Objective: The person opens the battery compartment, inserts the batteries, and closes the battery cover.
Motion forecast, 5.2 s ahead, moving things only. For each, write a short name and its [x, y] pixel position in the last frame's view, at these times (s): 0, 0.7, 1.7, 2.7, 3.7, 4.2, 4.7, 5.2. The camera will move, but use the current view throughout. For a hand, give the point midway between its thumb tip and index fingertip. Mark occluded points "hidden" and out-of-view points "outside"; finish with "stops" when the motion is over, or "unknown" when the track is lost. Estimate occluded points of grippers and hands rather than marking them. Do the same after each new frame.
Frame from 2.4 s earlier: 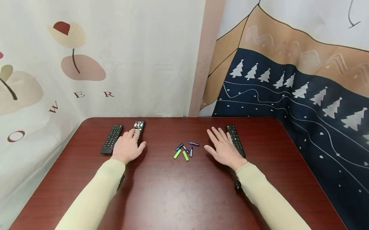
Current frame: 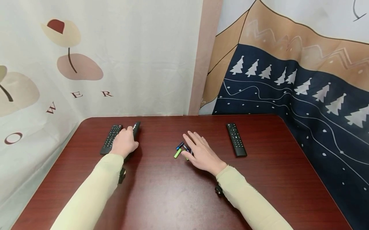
black remote with white buttons: [135, 133] [129, 139] [137, 137] [149, 136] [162, 139] [164, 138] [166, 137] [167, 136]
black battery cover: hidden hidden [135, 150] [151, 147] [164, 150] [166, 150] [168, 149] [170, 147]
left hand: [127, 136] [123, 136] [128, 134] [140, 133] [153, 136] [154, 135] [157, 134] [159, 133]

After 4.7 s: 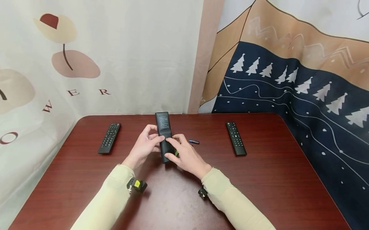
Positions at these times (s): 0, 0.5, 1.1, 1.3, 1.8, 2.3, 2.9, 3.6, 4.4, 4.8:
black battery cover: [167, 148] [169, 146] [170, 145] [169, 145] [169, 145] [170, 145] [169, 148] [171, 147] [184, 145] [189, 145]
right hand: [160, 148] [161, 145] [162, 146] [161, 146] [162, 146] [164, 144] [165, 143] [168, 142] [180, 139] [186, 139]

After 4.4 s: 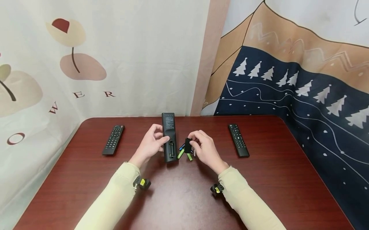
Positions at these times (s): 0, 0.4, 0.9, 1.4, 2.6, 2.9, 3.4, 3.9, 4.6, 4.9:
black battery cover: [188, 146] [193, 146] [199, 146] [204, 148] [210, 152] stops
right hand: [185, 140] [190, 140] [196, 140] [200, 142] [208, 146] [208, 147] [208, 147] [208, 147] [206, 145] [202, 144]

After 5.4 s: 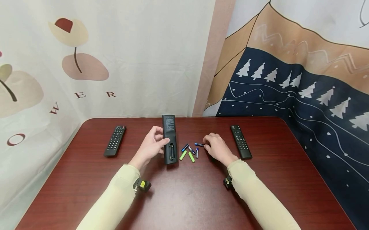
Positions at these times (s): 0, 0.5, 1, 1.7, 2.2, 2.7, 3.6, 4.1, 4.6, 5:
blue and black battery: [199, 145] [199, 145] [198, 144] [199, 141] [199, 140] [199, 141] [196, 144] [194, 145] [190, 146] [187, 148]
right hand: [199, 145] [194, 145] [193, 145] [193, 140] [194, 141] [193, 142] [191, 144] [189, 145] [185, 147] [183, 148]

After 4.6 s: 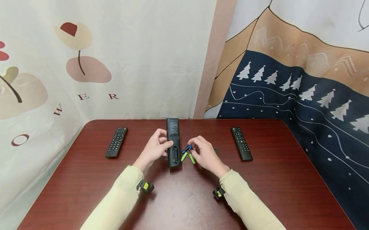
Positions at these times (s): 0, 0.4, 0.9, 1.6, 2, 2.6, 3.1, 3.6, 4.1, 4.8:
blue and black battery: [190, 148] [187, 149] [185, 150] [182, 151] [180, 151] [179, 151] [177, 152] stops
right hand: [186, 148] [183, 150] [181, 150] [177, 152] [175, 152] [173, 151] stops

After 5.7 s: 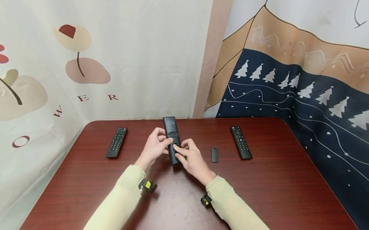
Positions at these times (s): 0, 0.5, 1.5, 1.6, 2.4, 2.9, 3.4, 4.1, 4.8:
right hand: [169, 150] [172, 150] [181, 149] [181, 149] [181, 149] [180, 149] [179, 149] [179, 149] [180, 145]

